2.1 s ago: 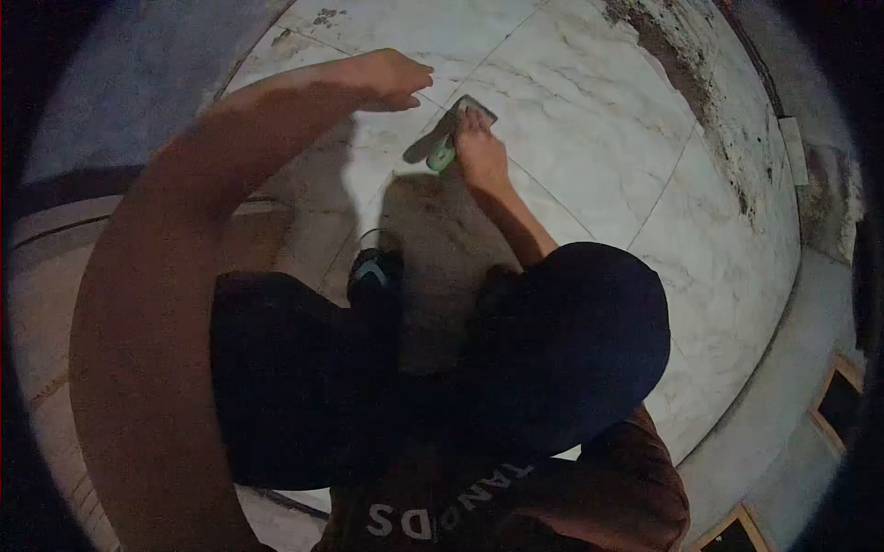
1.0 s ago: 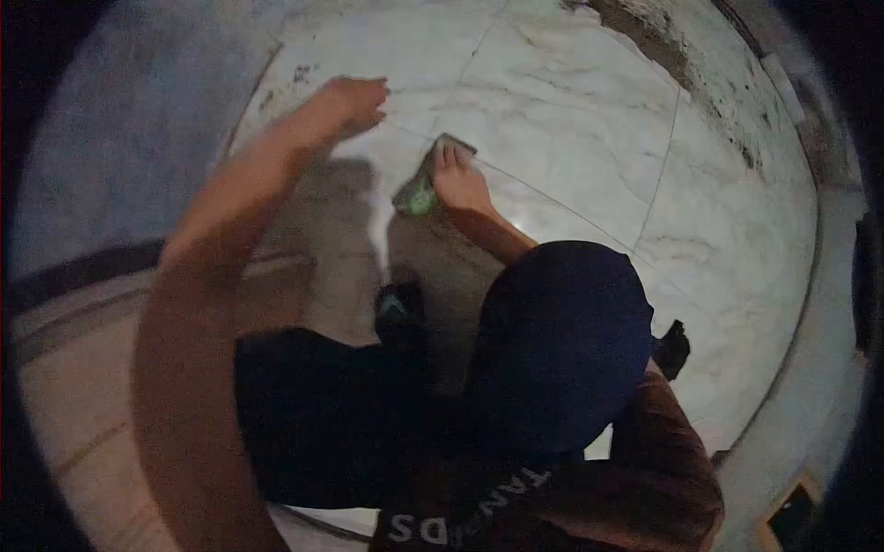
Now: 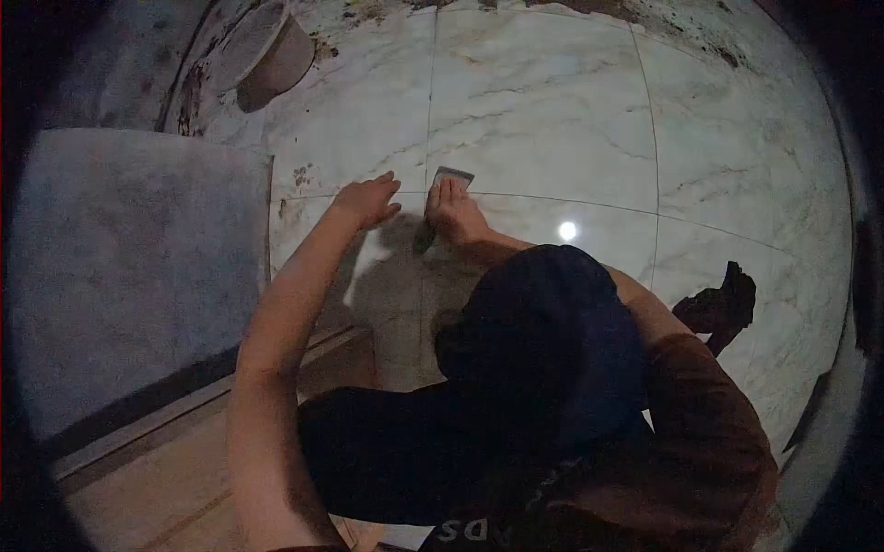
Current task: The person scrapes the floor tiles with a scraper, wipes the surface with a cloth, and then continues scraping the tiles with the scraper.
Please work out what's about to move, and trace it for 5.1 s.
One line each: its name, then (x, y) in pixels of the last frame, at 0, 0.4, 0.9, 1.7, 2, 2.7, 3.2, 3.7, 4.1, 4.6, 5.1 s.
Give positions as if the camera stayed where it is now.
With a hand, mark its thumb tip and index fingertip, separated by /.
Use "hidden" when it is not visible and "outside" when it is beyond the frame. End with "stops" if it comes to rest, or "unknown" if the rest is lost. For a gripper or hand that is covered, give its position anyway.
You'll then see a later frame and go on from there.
green-handled metal scraper: (442, 204) (442, 181) (440, 206) (461, 198) (465, 195) (460, 212) (469, 191) (476, 192) (480, 186) (501, 178) (500, 205)
right hand: (444, 200)/(440, 183) (446, 192)/(446, 171) (446, 214)/(438, 183) (466, 203)/(466, 178) (472, 194)/(473, 177) (466, 216)/(462, 189) (479, 200)/(477, 176) (478, 198)/(479, 174) (485, 196)/(487, 174) (507, 195)/(505, 156) (505, 205)/(502, 182)

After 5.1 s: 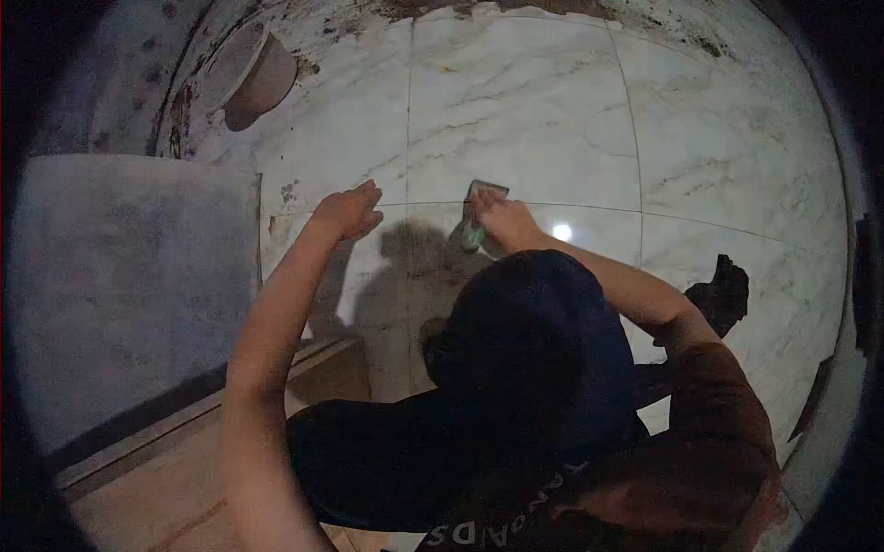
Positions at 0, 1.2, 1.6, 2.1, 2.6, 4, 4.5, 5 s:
green-handled metal scraper: (481, 214) (440, 210) (440, 191) (438, 202) (458, 170) (498, 158) (501, 196) (513, 210)
left hand: (378, 216)/(375, 194) (381, 213)/(379, 187) (378, 211)/(374, 188) (371, 206)/(367, 181) (372, 208)/(369, 185) (387, 201)/(383, 182) (400, 180)/(400, 158) (395, 183)/(392, 161)
right hand: (486, 214)/(481, 192) (442, 207)/(442, 192) (449, 190)/(444, 168) (448, 200)/(443, 182) (466, 180)/(466, 156) (501, 177)/(497, 151) (511, 195)/(489, 170) (520, 195)/(494, 172)

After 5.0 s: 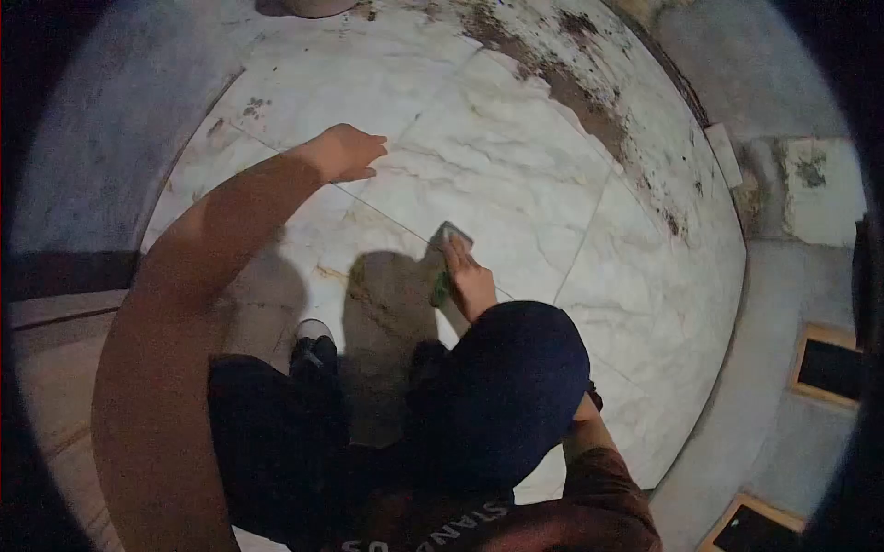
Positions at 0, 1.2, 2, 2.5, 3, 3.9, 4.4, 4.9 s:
green-handled metal scraper: (449, 264) (418, 246) (431, 244) (453, 252) (478, 230) (535, 225) (561, 191) (536, 242)
left hand: (370, 175)/(379, 152) (354, 170)/(367, 147) (349, 152)/(362, 127) (361, 166)/(375, 140) (485, 122)/(490, 103) (476, 169)/(474, 146) stops
right hand: (461, 254)/(456, 223) (415, 245)/(409, 221) (435, 246)/(431, 218) (454, 261)/(453, 233) (480, 234)/(485, 207) (536, 225)/(537, 195) (563, 178)/(559, 167) (541, 244)/(538, 214)

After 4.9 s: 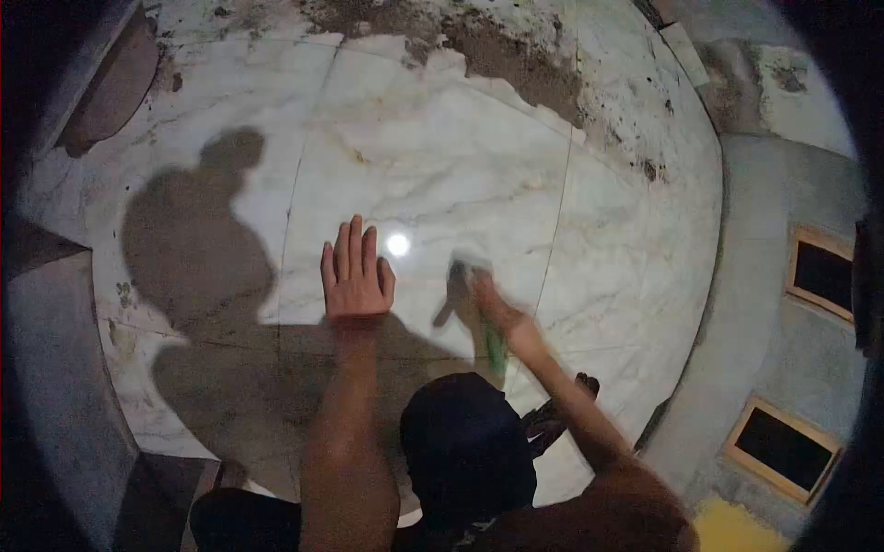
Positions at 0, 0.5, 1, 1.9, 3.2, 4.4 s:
green-handled metal scraper: (488, 317) (432, 321) (422, 271) (401, 155) (450, 98) (326, 128)
right hand: (494, 311)/(483, 280) (445, 328)/(418, 304) (429, 271)/(408, 237) (410, 155)/(393, 128) (452, 119)/(440, 92) (335, 136)/(317, 108)

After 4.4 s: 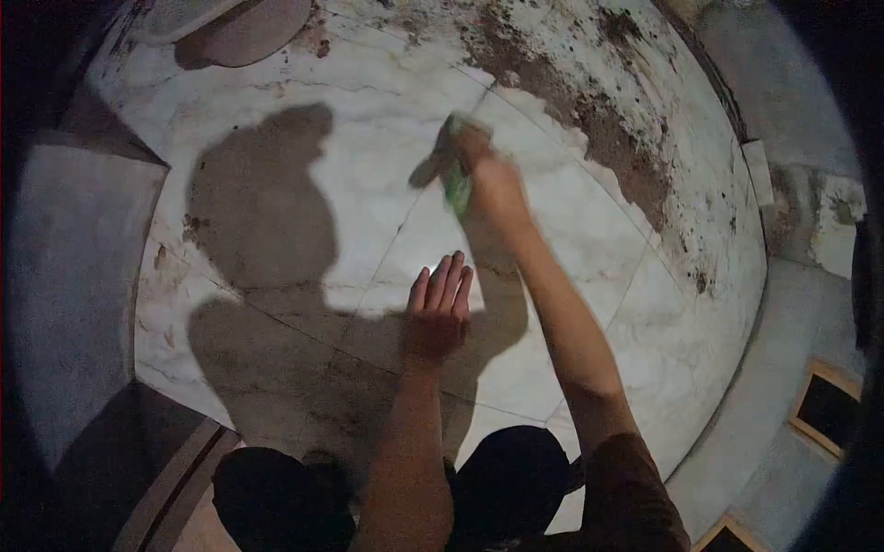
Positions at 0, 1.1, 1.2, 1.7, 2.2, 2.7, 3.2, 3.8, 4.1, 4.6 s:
green-handled metal scraper: (464, 163) (454, 226) (494, 152) (534, 139) (529, 153) (480, 192) (497, 273) (496, 377) (484, 405) (478, 421)
left hand: (465, 302)/(463, 269) (462, 311)/(457, 284) (466, 303)/(464, 269) (466, 300)/(464, 267) (469, 300)/(465, 268) (469, 297)/(463, 266) (465, 302)/(459, 271) (464, 301)/(466, 263) (463, 303)/(470, 266) (469, 312)/(483, 284)
right hand: (469, 174)/(462, 141) (466, 222)/(458, 177) (487, 174)/(489, 130) (524, 160)/(523, 132) (530, 156)/(522, 121) (475, 202)/(475, 156) (500, 270)/(492, 231) (501, 376)/(496, 345) (488, 409)/(484, 383) (480, 426)/(478, 405)

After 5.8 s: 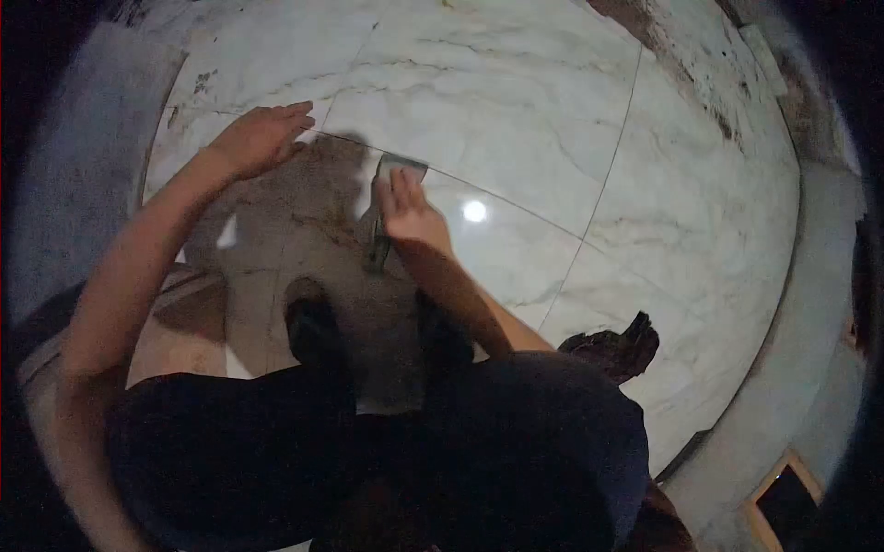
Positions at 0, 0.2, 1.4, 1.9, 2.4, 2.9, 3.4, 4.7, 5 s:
green-handled metal scraper: (391, 210) (420, 185) (445, 216) (461, 197) (465, 208) (451, 208) (462, 171) (437, 164) (437, 164)
left hand: (291, 145)/(304, 120) (280, 152)/(288, 128) (288, 168)/(304, 133) (287, 174)/(301, 144) (288, 181)/(300, 148) (290, 189)/(305, 160) stops
right hand: (398, 207)/(393, 173) (426, 195)/(420, 156) (448, 231)/(443, 194) (466, 200)/(468, 164) (470, 214)/(460, 176) (457, 219)/(453, 181) (466, 180)/(462, 145) (447, 171)/(459, 145) (448, 170)/(451, 153)

